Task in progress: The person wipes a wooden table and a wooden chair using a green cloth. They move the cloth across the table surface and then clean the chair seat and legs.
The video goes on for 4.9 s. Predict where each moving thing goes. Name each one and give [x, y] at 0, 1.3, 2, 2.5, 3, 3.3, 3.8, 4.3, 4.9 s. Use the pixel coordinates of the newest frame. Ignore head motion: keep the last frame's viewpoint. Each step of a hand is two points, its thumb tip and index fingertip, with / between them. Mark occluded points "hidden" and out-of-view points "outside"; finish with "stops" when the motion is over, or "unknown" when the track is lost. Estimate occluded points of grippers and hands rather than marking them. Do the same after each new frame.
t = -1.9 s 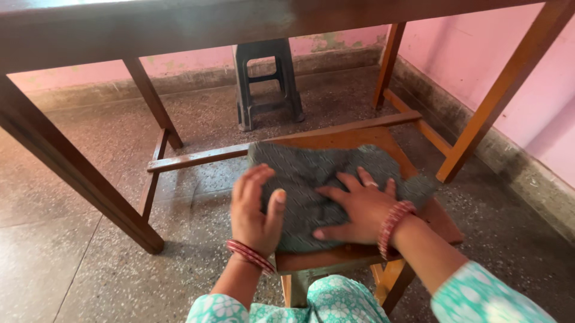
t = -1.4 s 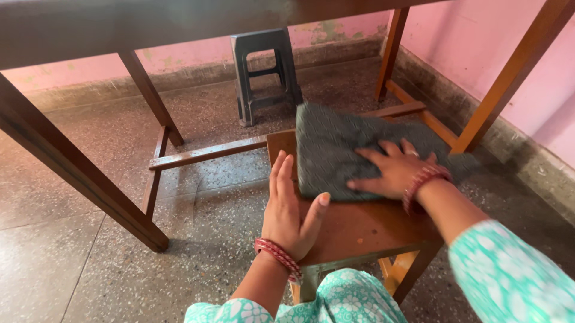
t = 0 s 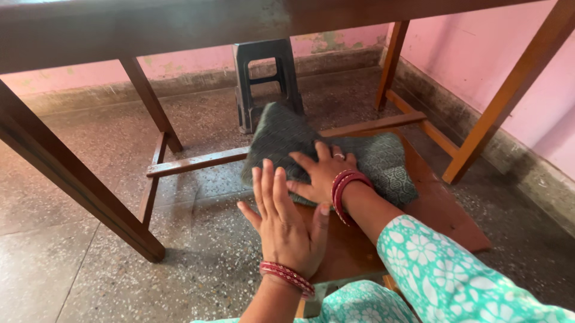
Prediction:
green patterned cloth: [323, 157] [333, 172] [391, 146] [371, 197] [403, 148] [344, 150] [395, 192] [364, 137] [359, 201]
left hand: [324, 203]/[278, 169] [323, 200]/[279, 167] [322, 192]/[278, 168] [319, 194]/[271, 168] [323, 197]/[281, 170] [323, 200]/[266, 168] [328, 201]/[280, 164] [331, 199]/[279, 162] [306, 201]/[276, 173]
right hand: [288, 187]/[295, 154] [294, 204]/[302, 165] [342, 160]/[363, 132] [321, 237]/[322, 186] [360, 168]/[378, 138] [306, 174]/[321, 141] [349, 229]/[349, 183] [325, 158]/[341, 128] [317, 251]/[311, 196]

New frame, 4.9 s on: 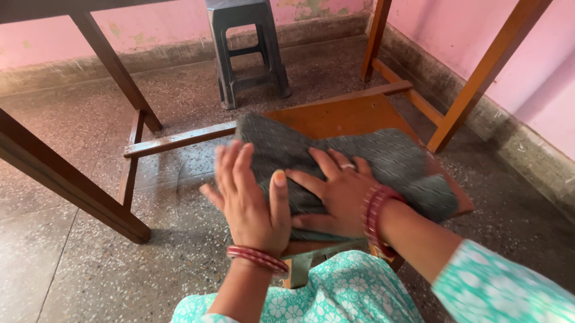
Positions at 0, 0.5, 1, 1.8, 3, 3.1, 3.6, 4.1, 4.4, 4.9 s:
green patterned cloth: [337, 172] [398, 130] [358, 162] [348, 114] [355, 123] [335, 133] [392, 147] [329, 122] [334, 158] [394, 118]
left hand: [282, 174]/[252, 147] [324, 182]/[278, 142] [322, 182]/[271, 148] [320, 180]/[264, 149] [331, 193]/[282, 149] [331, 192]/[280, 149] [331, 195]/[283, 151] [328, 193]/[278, 151] [332, 193]/[279, 151] [331, 189]/[279, 150]
right hand: [296, 223]/[290, 169] [355, 155]/[369, 116] [316, 202]/[318, 154] [311, 138]/[333, 104] [315, 144]/[336, 111] [297, 162]/[311, 125] [350, 167]/[368, 134] [296, 145]/[315, 112] [300, 205]/[298, 153] [348, 132]/[372, 104]

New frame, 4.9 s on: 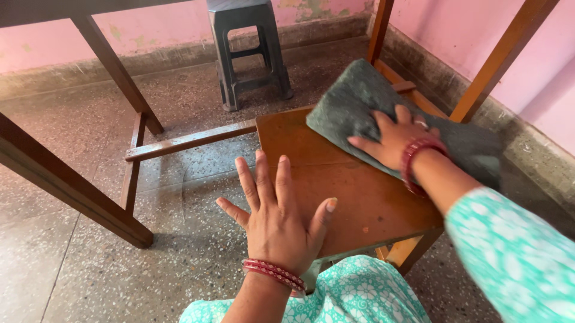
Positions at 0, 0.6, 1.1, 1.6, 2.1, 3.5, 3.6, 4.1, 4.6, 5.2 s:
green patterned cloth: [395, 127] [341, 170] [397, 130] [385, 130] [377, 126] [380, 151] [377, 140] [353, 133] [322, 136] [413, 130]
wooden stool: [350, 193] [350, 193] [350, 193] [350, 193] [350, 193] [362, 268] [353, 259] [353, 240] [375, 251] [368, 237]
left hand: [332, 201]/[279, 160] [328, 200]/[275, 162] [328, 198]/[293, 169] [336, 193]/[302, 155] [337, 234]/[327, 175] [299, 200]/[269, 163] [297, 182]/[271, 150] [273, 174]/[246, 124] [266, 188]/[260, 135] [248, 194]/[256, 130]
right hand: [349, 142]/[373, 113] [305, 211]/[304, 162] [355, 148]/[380, 118] [345, 144]/[368, 108] [352, 138]/[371, 102] [368, 171]/[395, 120] [360, 165]/[387, 123] [334, 184]/[351, 144] [318, 181]/[323, 140] [401, 142]/[435, 106]

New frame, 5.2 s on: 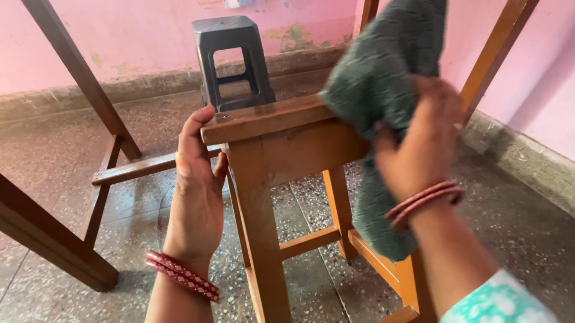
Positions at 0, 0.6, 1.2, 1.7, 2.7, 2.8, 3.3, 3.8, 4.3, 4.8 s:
green patterned cloth: [386, 112] [265, 115] [365, 130] [324, 141] [410, 206] [411, 204] [427, 231] [405, 207] [386, 179] [346, 222]
wooden stool: [310, 184] [292, 203] [285, 184] [300, 199] [319, 165] [315, 171] [302, 191] [287, 207] [269, 199] [232, 211]
left hand: [177, 161]/[208, 109] [154, 169]/[189, 113] [144, 169]/[184, 108] [173, 155]/[194, 108] [290, 142]/[217, 121] [293, 145]/[221, 123] [280, 138]/[215, 146] [251, 213]/[152, 154] [239, 214]/[138, 201] [178, 196]/[100, 215]
right hand: [376, 128]/[405, 81] [294, 175]/[283, 116] [348, 154]/[376, 111] [335, 192]/[325, 143] [388, 199]/[425, 153] [392, 194]/[426, 147] [414, 213]/[405, 182] [392, 183]/[390, 134] [375, 151]/[375, 115] [322, 187]/[336, 116]

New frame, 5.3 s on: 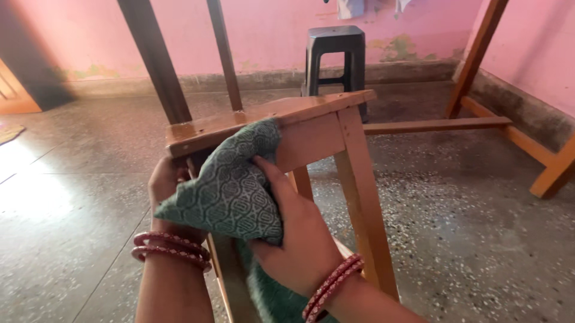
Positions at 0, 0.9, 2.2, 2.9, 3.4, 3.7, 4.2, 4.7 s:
green patterned cloth: [241, 202] [325, 191] [334, 194] [376, 210] [386, 197] [371, 172] [369, 169] [290, 178]
wooden stool: [296, 184] [254, 197] [253, 197] [295, 186] [302, 186] [295, 184] [300, 189] [314, 194]
left hand: [165, 142]/[194, 148] [122, 158]/[147, 159] [125, 158]/[160, 166] [186, 144]/[217, 142] [220, 147]/[231, 140] [200, 144]/[231, 130] [206, 148]/[237, 132] [172, 151]/[240, 148]
right hand: [253, 239]/[263, 154] [304, 184]/[348, 126] [318, 164]/[321, 136] [364, 174]/[376, 141] [374, 147]/[388, 127] [362, 136]/[406, 110] [351, 137]/[376, 104] [259, 201]/[238, 160]

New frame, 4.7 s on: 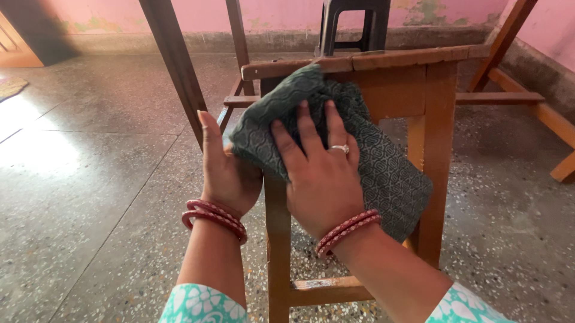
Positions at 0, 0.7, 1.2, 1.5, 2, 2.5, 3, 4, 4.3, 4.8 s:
green patterned cloth: [332, 148] [337, 269] [324, 153] [359, 146] [400, 190] [385, 216] [392, 200] [394, 186] [385, 212] [387, 214]
wooden stool: [359, 166] [342, 168] [334, 177] [323, 167] [323, 146] [331, 147] [325, 149] [332, 157] [329, 159] [325, 169]
left hand: [203, 114]/[275, 113] [261, 112]/[264, 123] [254, 114]/[267, 124] [250, 116]/[260, 128] [281, 133]/[244, 125] [277, 136]/[247, 128] [278, 139]/[253, 131] [283, 166]/[262, 152] [282, 162]/[265, 159] [277, 150]/[249, 133]
right hand: [295, 172]/[275, 126] [274, 285]/[260, 259] [342, 163]/[307, 128] [382, 109]/[356, 67] [430, 120]/[445, 84] [398, 191]/[419, 155] [418, 140]/[449, 125] [410, 134]/[419, 118] [413, 140]/[412, 133] [405, 143]/[411, 142]

